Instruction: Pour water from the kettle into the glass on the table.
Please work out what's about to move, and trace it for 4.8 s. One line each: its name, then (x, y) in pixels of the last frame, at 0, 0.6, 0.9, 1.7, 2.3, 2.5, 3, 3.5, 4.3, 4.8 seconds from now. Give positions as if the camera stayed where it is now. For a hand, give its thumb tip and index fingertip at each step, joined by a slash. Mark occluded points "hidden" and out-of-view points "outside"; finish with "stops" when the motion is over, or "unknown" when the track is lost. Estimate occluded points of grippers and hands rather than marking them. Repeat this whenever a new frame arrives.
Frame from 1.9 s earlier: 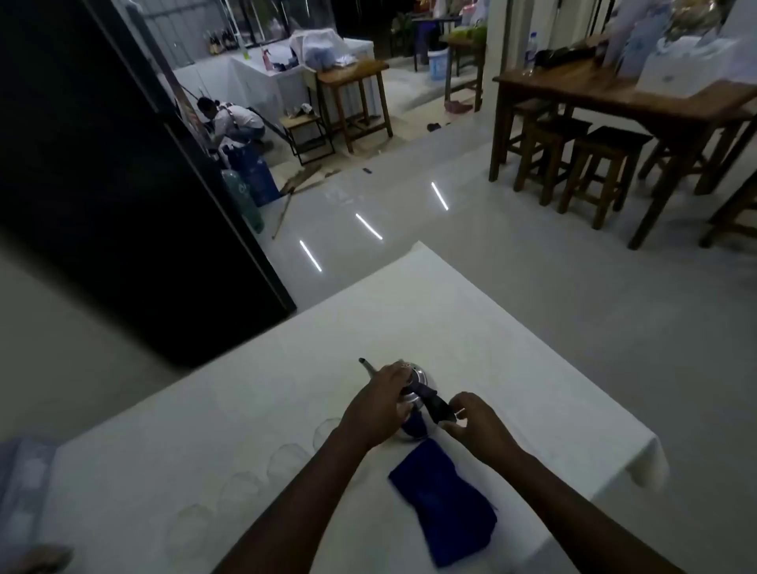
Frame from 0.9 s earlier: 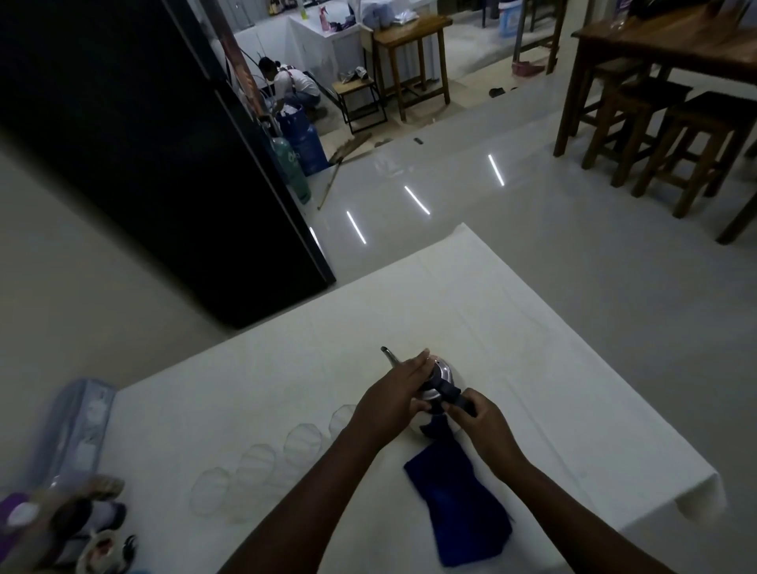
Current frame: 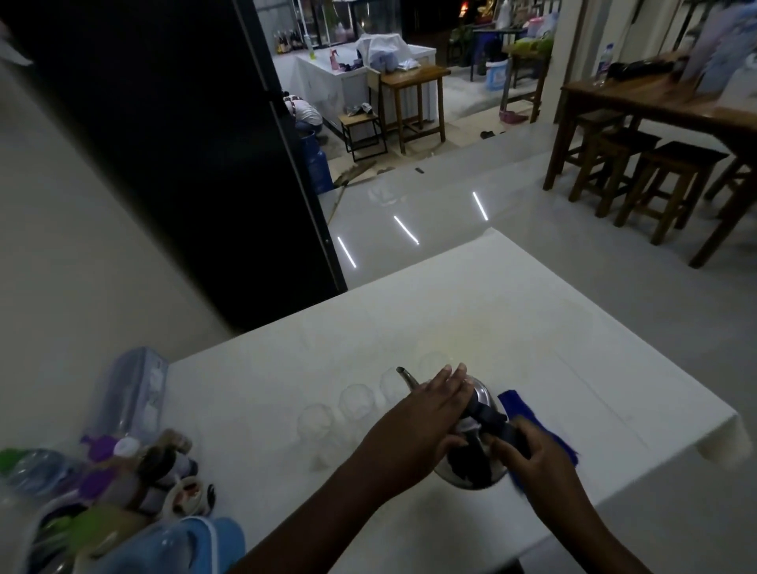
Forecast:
stainless steel kettle with black handle: (470, 438) (392, 484) (379, 474) (374, 476) (381, 472) (379, 473) (381, 474) (380, 470) stops
left hand: (468, 429)/(474, 372) (386, 472)/(390, 412) (369, 464)/(369, 406) (363, 466)/(360, 408) (367, 462)/(362, 404) (366, 463)/(360, 405) (367, 464)/(359, 406) (365, 461)/(356, 403) stops
right hand: (487, 440)/(501, 454) (406, 477)/(417, 492) (387, 464)/(397, 477) (375, 466)/(381, 472) (381, 461)/(385, 463) (382, 461)/(387, 466) (379, 461)/(385, 463) stops

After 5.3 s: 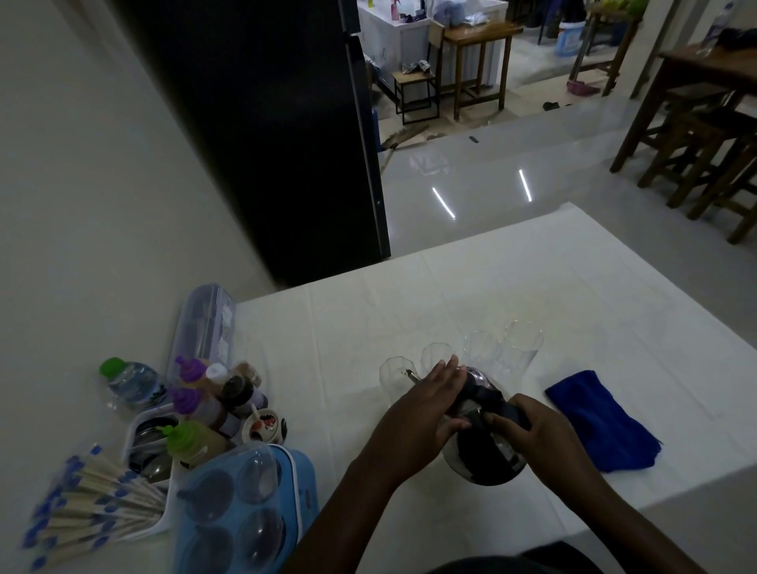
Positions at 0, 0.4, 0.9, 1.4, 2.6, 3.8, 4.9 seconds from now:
stainless steel kettle with black handle: (481, 428) (483, 426) (520, 414) (530, 406) (535, 404) stops
left hand: (469, 416)/(466, 363) (474, 415)/(475, 361) (507, 401)/(509, 349) (514, 395)/(511, 345) stops
right hand: (488, 418)/(498, 427) (495, 419)/(503, 429) (526, 409)/(533, 416) (533, 397)/(540, 405) (534, 393)/(544, 396) stops

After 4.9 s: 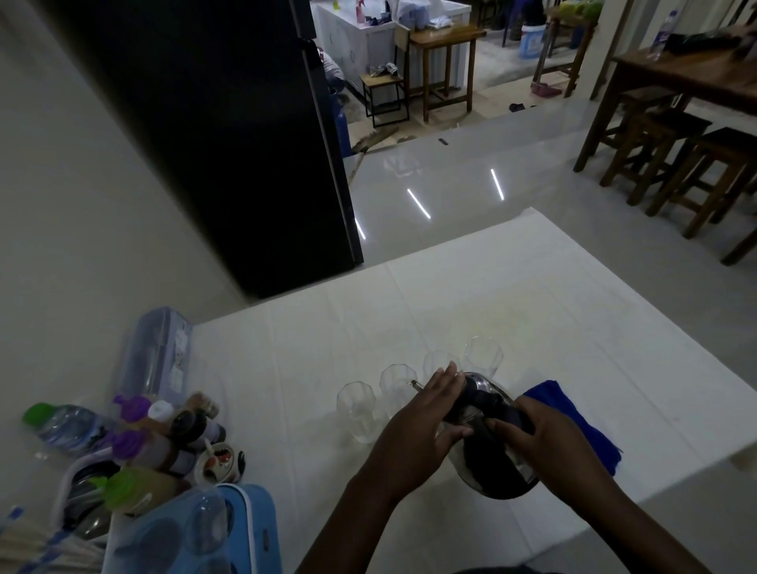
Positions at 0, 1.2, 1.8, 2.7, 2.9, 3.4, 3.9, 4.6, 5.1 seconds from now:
stainless steel kettle with black handle: (491, 436) (543, 415) (550, 411) stops
left hand: (471, 424)/(465, 368) (527, 404)/(522, 352) (526, 400)/(519, 348) stops
right hand: (488, 422)/(498, 425) (545, 407)/(560, 416) (546, 396)/(570, 404) (546, 395)/(569, 401) (544, 392)/(566, 398) (544, 394)/(564, 397) (545, 390)/(565, 396) (542, 390)/(561, 391) (543, 393)/(558, 397)

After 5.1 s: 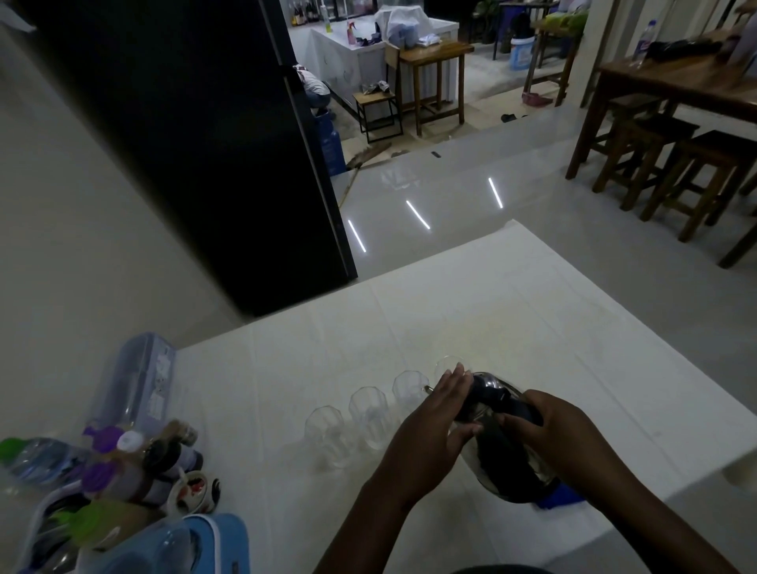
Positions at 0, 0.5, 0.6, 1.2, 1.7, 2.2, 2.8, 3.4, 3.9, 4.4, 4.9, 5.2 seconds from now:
stainless steel kettle with black handle: (506, 437) (503, 438) (507, 436) (545, 413) (549, 405) (549, 406) (552, 409) (551, 409) (553, 407) (551, 405) stops
left hand: (481, 421)/(473, 368) (489, 426)/(487, 372) (496, 424)/(494, 370) (536, 395)/(527, 347) (537, 385)/(523, 339) (536, 386)/(521, 340) (537, 388)/(524, 342) (536, 388)/(522, 342) (533, 387)/(520, 341) (531, 386)/(516, 340) stops
right hand: (496, 417)/(509, 422) (511, 429)/(527, 440) (516, 429)/(535, 439) (555, 397)/(575, 404) (553, 383)/(569, 382) (552, 382)/(570, 384) (555, 381)/(562, 382) (552, 381)/(556, 379) (551, 380)/(564, 378) (546, 378)/(553, 370) (543, 372)/(548, 368) (541, 372)/(547, 366)

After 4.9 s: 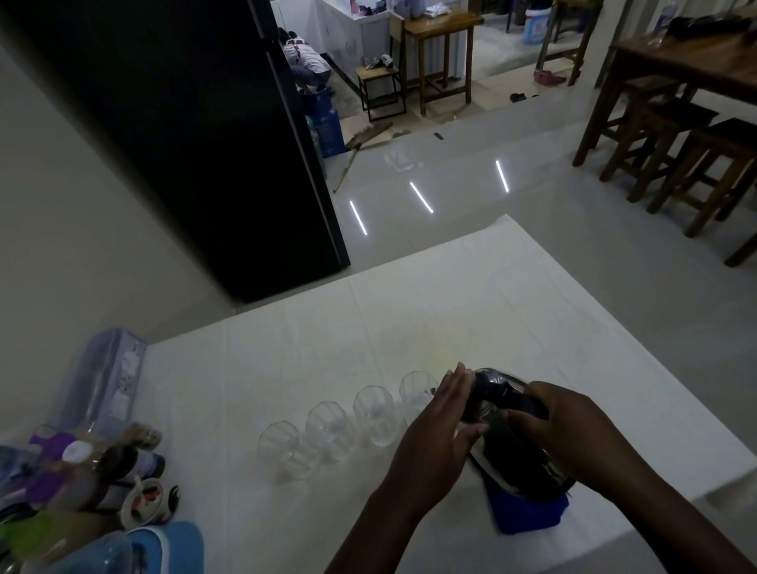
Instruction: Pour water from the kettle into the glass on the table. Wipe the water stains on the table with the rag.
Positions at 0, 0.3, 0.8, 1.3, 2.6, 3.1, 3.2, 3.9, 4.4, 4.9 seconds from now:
stainless steel kettle with black handle: (516, 432) (515, 431) (513, 431) (516, 433) (495, 367) stops
dark blue rag: (526, 511) (526, 511) (526, 511) (526, 511) (526, 511) (526, 511) (526, 511) (510, 462) (501, 465) (471, 491)
left hand: (485, 419)/(473, 367) (485, 417)/(474, 365) (486, 417)/(475, 364) (502, 420)/(500, 369) (487, 368)/(506, 334) (501, 386)/(503, 341) (499, 397)/(499, 355) (464, 485)/(449, 457) (407, 515)/(400, 484) (376, 535)/(375, 503)
right hand: (501, 410)/(506, 407) (500, 409)/(506, 405) (499, 411)/(509, 412) (522, 425)/(546, 441) (514, 383)/(511, 388) (518, 410)/(518, 397) (528, 417)/(530, 400) (492, 465)/(491, 440) (478, 465)/(473, 442) (471, 505)/(461, 471)

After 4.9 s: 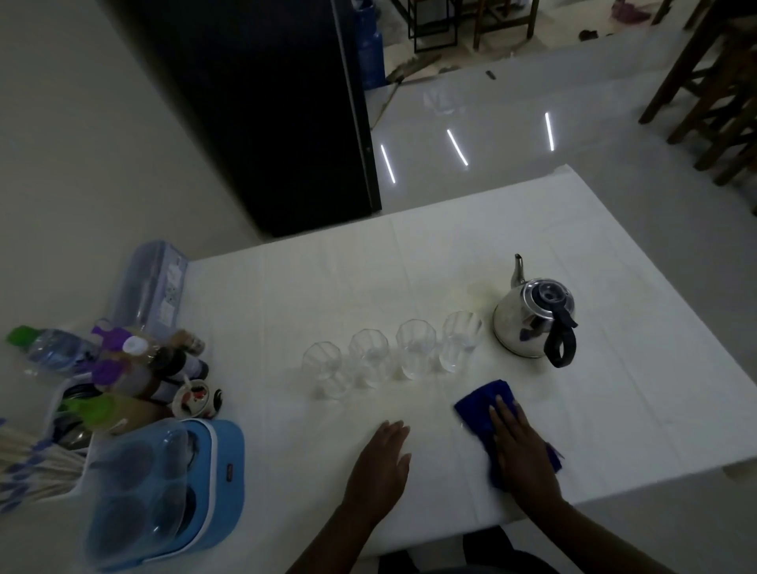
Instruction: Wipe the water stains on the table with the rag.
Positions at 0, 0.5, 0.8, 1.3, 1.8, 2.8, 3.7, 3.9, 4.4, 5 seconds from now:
dark blue rag: (500, 428) (474, 435) (451, 445) (454, 449) (442, 461) (371, 467) (338, 482) (354, 470) (344, 462) (347, 467)
left hand: (407, 453)/(406, 427) (398, 464)/(397, 437) (396, 462)/(393, 433) (387, 462)/(385, 434) (365, 468)/(362, 438) (299, 486)/(297, 454) (294, 474)/(292, 443) (292, 478)/(288, 447) (295, 472)/(291, 441) (312, 458)/(309, 430)
right hand: (497, 441)/(491, 411) (472, 471)/(455, 422) (455, 490)/(429, 444) (461, 486)/(437, 448) (445, 481)/(428, 457) (390, 498)/(362, 466) (350, 515)/(325, 487) (368, 491)/(344, 462) (360, 491)/(337, 464) (345, 494)/(326, 468)

